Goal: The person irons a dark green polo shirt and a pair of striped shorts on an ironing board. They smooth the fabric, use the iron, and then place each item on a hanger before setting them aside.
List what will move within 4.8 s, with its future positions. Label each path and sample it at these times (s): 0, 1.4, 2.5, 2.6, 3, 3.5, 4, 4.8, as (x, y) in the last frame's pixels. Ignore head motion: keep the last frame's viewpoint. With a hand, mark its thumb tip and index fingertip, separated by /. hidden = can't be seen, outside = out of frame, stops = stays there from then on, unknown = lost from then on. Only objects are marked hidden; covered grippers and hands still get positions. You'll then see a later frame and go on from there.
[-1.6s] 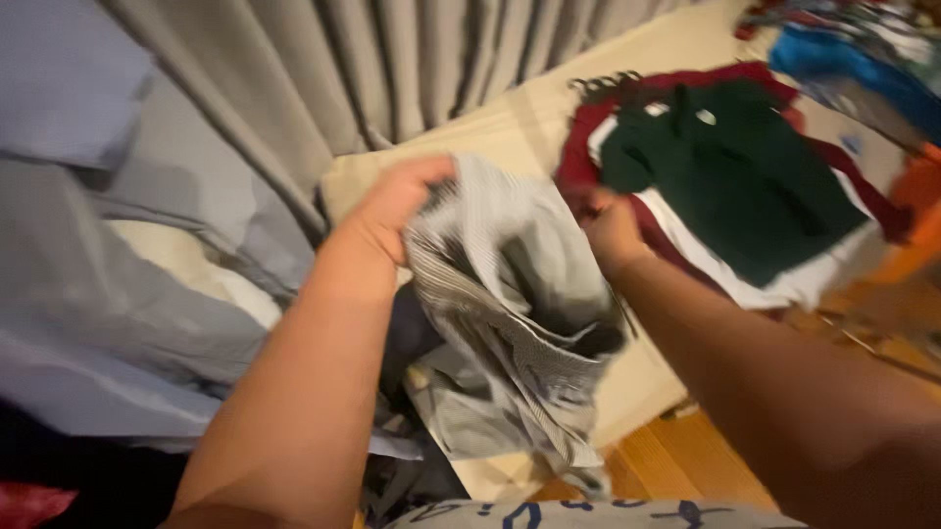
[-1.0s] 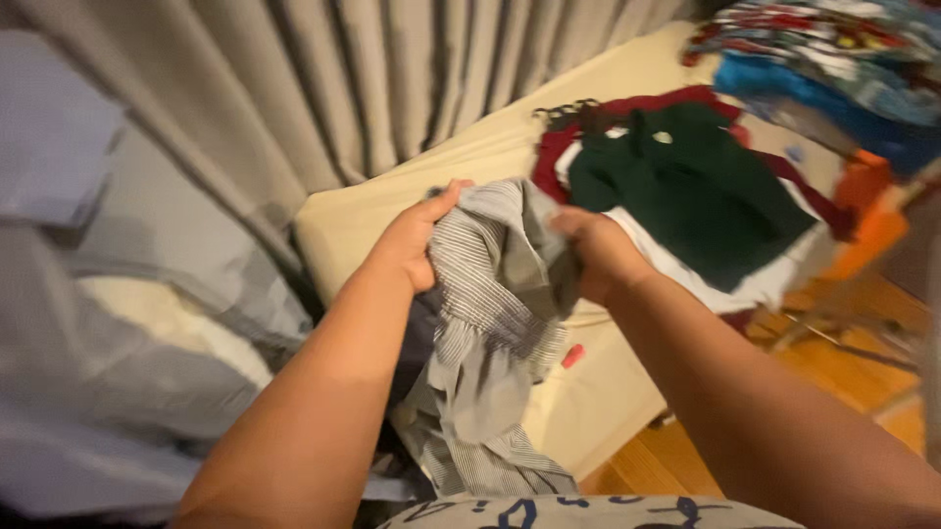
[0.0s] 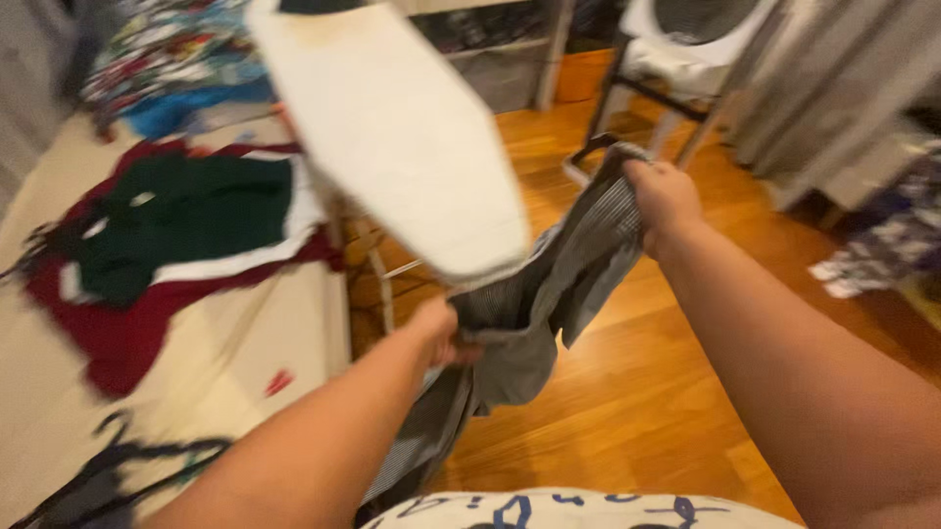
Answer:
grey striped shorts: (515, 323) (582, 169) (471, 16) (448, 14) (381, 131) (368, 134) (369, 134) (364, 128)
left hand: (454, 306)/(468, 303) (605, 45)/(622, 51) (353, 35)/(360, 47) (257, 18)/(281, 33) (324, 206)/(316, 233) (307, 144)/(310, 148) (258, 191)/(233, 200) (357, 99)/(351, 118)
right hand: (629, 163)/(619, 170) (614, 175)/(615, 169) outside outside (342, 73)/(328, 72) (268, 102)/(265, 102) (237, 71)/(220, 58) (344, 66)/(339, 72)

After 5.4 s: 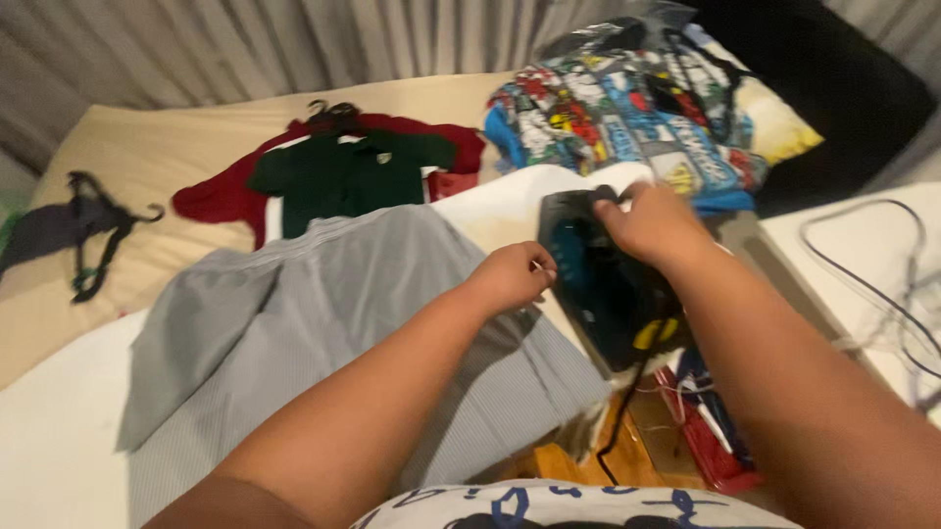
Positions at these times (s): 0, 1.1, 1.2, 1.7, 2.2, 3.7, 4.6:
grey striped shorts: (346, 323) (388, 369) stops
teal and black iron: (610, 276) (484, 295) (439, 325) (364, 297) (331, 313) (236, 418) (160, 391)
left hand: (553, 276)/(552, 273) (360, 298)/(356, 269) (357, 291)/(364, 258) (359, 280)/(347, 237) (350, 280)/(335, 242) (200, 371)/(194, 374) (181, 383)/(161, 374)
right hand: (594, 208)/(623, 197) (509, 236)/(533, 249) (473, 264)/(500, 279) (399, 234)/(428, 251) (370, 247)/(401, 259) (277, 328)/(311, 337) (183, 314)/(221, 327)

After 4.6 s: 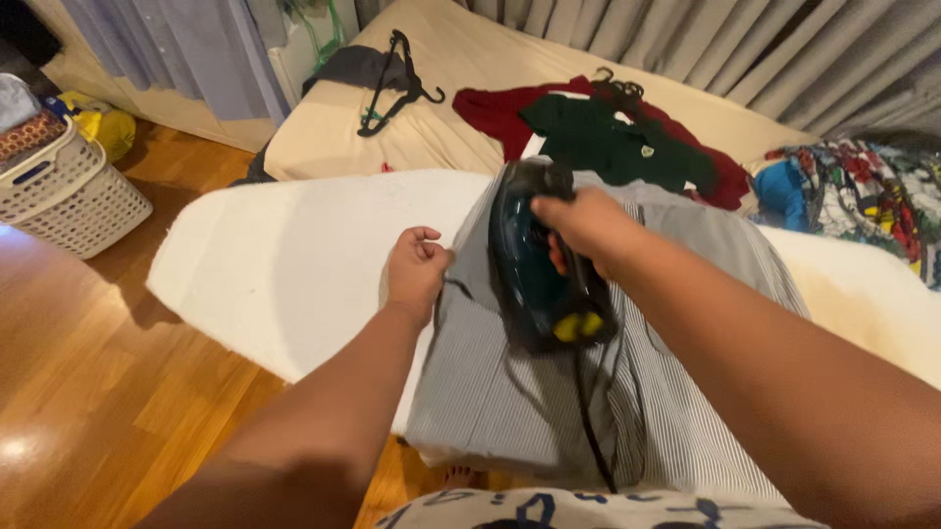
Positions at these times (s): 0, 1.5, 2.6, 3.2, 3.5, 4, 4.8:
grey striped shorts: (588, 367) (588, 367) (639, 343) (638, 337) (697, 384) (641, 417) outside
teal and black iron: (547, 260) (581, 337) (897, 386) outside outside stops
left hand: (453, 253)/(439, 236) (452, 266)/(469, 233) (679, 274)/(683, 250) (643, 220)/(630, 208) (725, 371)/(717, 329) (622, 337)/(595, 312) outside
right hand: (530, 203)/(546, 231) (567, 286)/(587, 309) (898, 331)/(912, 360) outside (773, 291)/(775, 283) (686, 417)/(673, 371) outside

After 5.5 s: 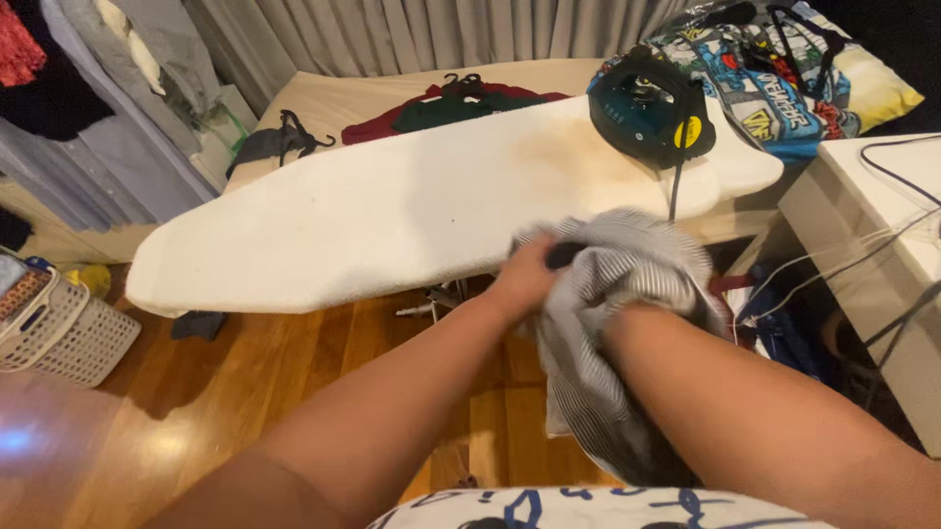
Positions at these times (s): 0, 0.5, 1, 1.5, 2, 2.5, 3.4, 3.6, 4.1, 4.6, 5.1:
grey striped shorts: (603, 316) (518, 336) (443, 324) (431, 285) (427, 356) (458, 254) (469, 321) (535, 322) (459, 286) (425, 296) (464, 291)
left hand: (584, 265)/(583, 244) (484, 233)/(501, 239) (370, 264)/(378, 262) (400, 328)/(386, 303) (472, 231)/(486, 244) (548, 290)/(548, 254) (538, 264)/(544, 245) (563, 254)/(598, 243) (265, 317)/(292, 292) (457, 218)/(443, 193) (453, 277)/(451, 272)
right hand: (554, 298)/(548, 289) (562, 190)/(553, 185) (544, 228)/(544, 209) (466, 130)/(444, 147) (436, 263)/(455, 248) (408, 257)/(420, 244) (423, 269)/(427, 258) (452, 252)/(455, 243) (615, 163)/(621, 157) (488, 148)/(474, 121) (600, 134)/(582, 135)

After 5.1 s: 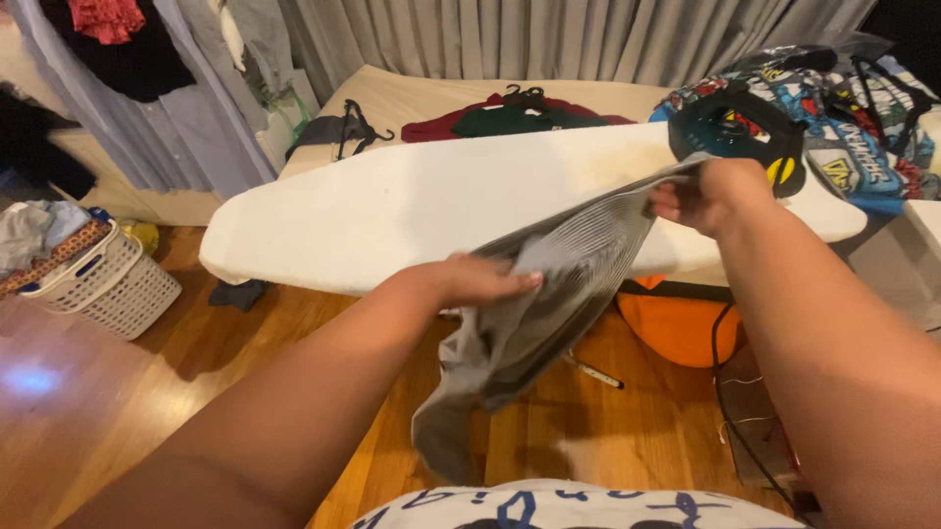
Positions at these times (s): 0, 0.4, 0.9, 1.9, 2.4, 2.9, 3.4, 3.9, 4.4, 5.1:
grey striped shorts: (537, 301) (564, 280) (590, 251) (543, 306) (541, 286) (557, 257) (575, 260) (561, 260) (570, 266) (476, 182)
left hand: (527, 285)/(517, 281) (466, 231)/(450, 212) (440, 117)/(449, 126) (424, 150)/(389, 144) (399, 143)/(386, 139) (545, 4)/outside outside/(545, 48) outside/(525, 47) outside/(475, 18) (192, 164)/(240, 183)
right hand: (685, 167)/(665, 166) (719, 126)/(704, 115) (767, 81)/(766, 72) (712, 158)/(733, 153) (709, 186)/(725, 165) (588, 29)/(610, 1) (590, 321)/(576, 331) (601, 326)/(583, 329) (685, 285)/(632, 273) (542, 26)/(558, 7)

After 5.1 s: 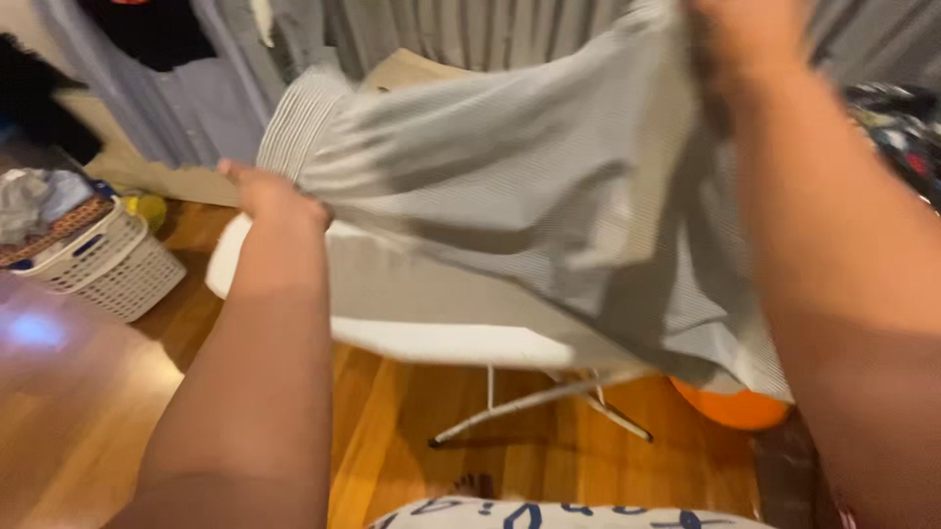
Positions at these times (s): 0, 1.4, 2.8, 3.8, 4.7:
grey striped shorts: (544, 198) (516, 261) (549, 232) (574, 227) (574, 227)
teal and black iron: (877, 208) (877, 208) (877, 208) outside outside
left hand: (223, 162)/(277, 182) (445, 148)/(414, 111) (738, 279)/(747, 255) (802, 227)/(745, 199) (722, 209)/(721, 189)
right hand: (677, 25)/outside (701, 216)/(741, 202) (834, 248)/(841, 221) outside outside

